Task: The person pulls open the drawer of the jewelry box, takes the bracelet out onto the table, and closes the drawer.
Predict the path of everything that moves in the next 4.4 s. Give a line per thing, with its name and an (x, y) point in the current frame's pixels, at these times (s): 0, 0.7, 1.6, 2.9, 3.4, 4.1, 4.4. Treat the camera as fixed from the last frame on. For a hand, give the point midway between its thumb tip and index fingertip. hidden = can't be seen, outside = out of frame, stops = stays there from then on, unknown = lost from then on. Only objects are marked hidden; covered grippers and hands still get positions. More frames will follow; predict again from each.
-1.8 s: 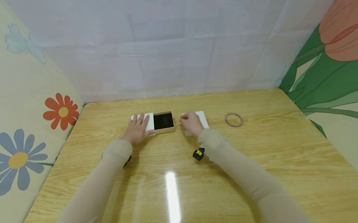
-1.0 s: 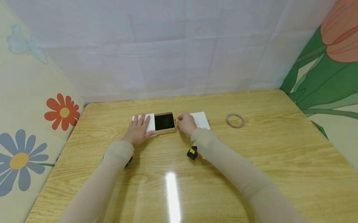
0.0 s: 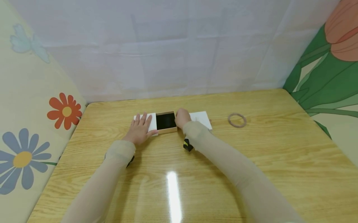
right hand: (178, 120) (175, 119) (171, 120) (168, 123) (167, 123) (166, 123) (164, 123)

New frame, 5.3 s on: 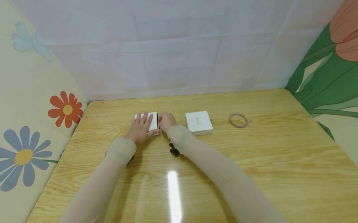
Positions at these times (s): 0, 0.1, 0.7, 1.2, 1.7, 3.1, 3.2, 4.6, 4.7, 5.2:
right hand: (162, 123) (161, 123) (160, 124) (159, 123) (162, 122) (183, 115) (183, 115) (195, 115) (195, 115) (198, 115)

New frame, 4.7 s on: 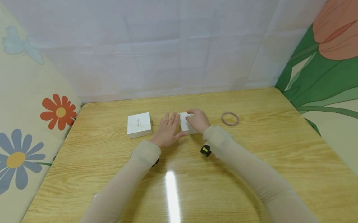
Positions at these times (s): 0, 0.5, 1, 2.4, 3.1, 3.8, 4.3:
right hand: (188, 114) (190, 114) (193, 114) (204, 114) (205, 118) (204, 121) (208, 122)

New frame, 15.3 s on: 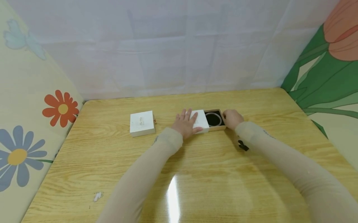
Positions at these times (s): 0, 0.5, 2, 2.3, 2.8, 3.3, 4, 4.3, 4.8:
pale purple bangle bracelet: (213, 120) (213, 120) (213, 118) (215, 117) (216, 117) (219, 116) (224, 116) (227, 116) (232, 115)
right hand: (226, 119) (226, 112) (220, 112) (221, 111) (224, 112) (227, 113) (232, 110) (236, 110) (242, 110)

